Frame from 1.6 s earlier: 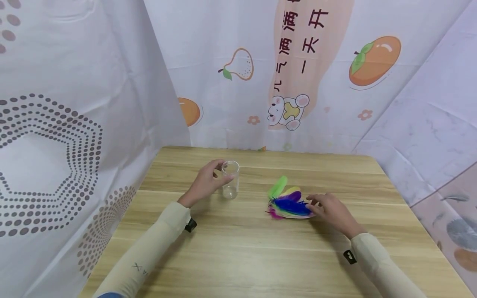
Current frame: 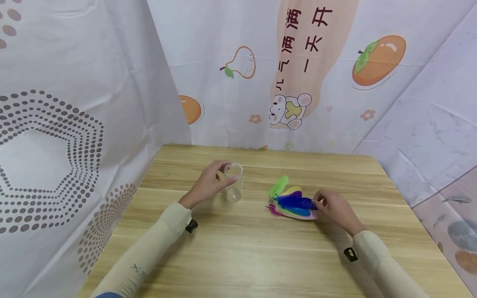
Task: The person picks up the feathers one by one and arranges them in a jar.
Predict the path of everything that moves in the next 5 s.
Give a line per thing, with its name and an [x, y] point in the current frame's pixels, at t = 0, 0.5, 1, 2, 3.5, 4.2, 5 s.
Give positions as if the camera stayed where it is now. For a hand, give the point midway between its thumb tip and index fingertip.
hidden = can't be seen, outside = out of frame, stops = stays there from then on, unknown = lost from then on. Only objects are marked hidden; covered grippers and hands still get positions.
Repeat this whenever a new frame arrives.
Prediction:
dark blue feather: [296, 202] [299, 201] [299, 200] [295, 190] [282, 176] [274, 168] [263, 162]
right hand: [314, 204] [316, 200] [316, 198] [312, 188] [298, 173] [291, 166] [279, 159]

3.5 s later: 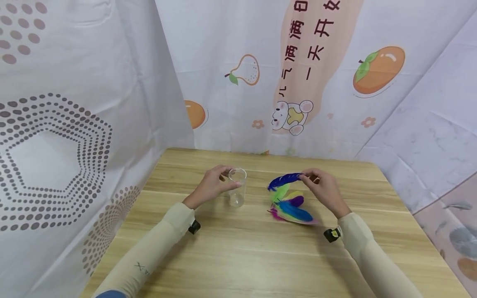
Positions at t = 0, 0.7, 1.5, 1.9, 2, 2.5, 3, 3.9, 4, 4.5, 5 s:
dark blue feather: [284, 180] [277, 172] [266, 166] [264, 161] [264, 160] [253, 164] [242, 170] [238, 177] [238, 179] [236, 189] [237, 190]
right hand: [300, 177] [293, 170] [282, 163] [279, 159] [279, 158] [267, 159] [253, 166] [239, 173] [239, 174] [238, 173] [251, 173]

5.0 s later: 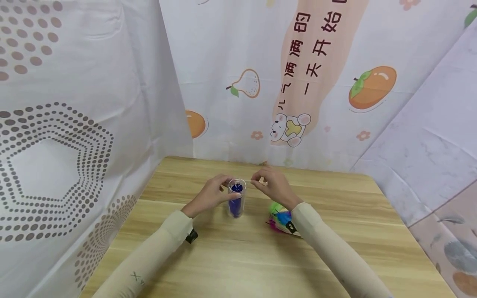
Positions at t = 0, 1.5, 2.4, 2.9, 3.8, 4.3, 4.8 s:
right hand: [250, 183] [286, 199] [297, 209] [297, 213] [299, 215] [301, 213] [303, 210]

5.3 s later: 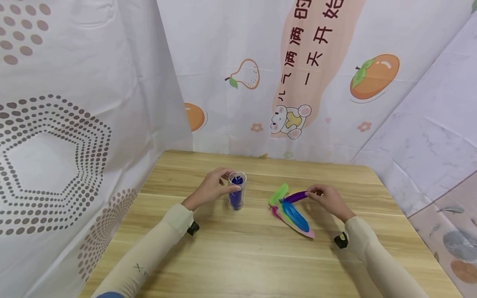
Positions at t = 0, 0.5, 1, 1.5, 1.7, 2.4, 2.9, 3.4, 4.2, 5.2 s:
purple feather: [295, 197] [295, 192] [293, 187] [293, 185] [291, 183] [288, 181] [285, 178] [279, 175] [273, 172] [266, 165]
right hand: [306, 196] [308, 190] [308, 187] [307, 184] [307, 183] [304, 180] [301, 177] [295, 174] [289, 169] [282, 162]

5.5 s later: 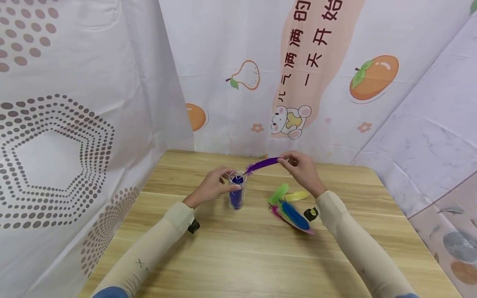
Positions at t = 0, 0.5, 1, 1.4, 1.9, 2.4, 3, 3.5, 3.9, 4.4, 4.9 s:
purple feather: [262, 164] [257, 165] [253, 166] [247, 169] [241, 173] [237, 183] [237, 190] [238, 192] stops
right hand: [277, 160] [272, 160] [266, 161] [260, 163] [250, 168] [240, 173] [235, 178] [235, 177] [245, 172] [262, 176] [275, 182]

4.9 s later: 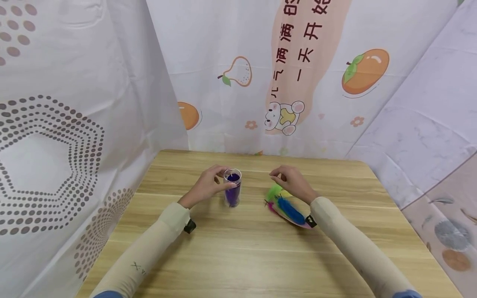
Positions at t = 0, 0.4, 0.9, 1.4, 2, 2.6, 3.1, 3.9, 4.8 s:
yellow feather: [285, 194] [285, 194] [285, 194] [285, 194] [294, 193] [291, 195] [290, 193] [292, 184] [293, 188]
right hand: [269, 179] [277, 183] [290, 188] [301, 190] [298, 191] [298, 194] [299, 192] [300, 182] [300, 177]

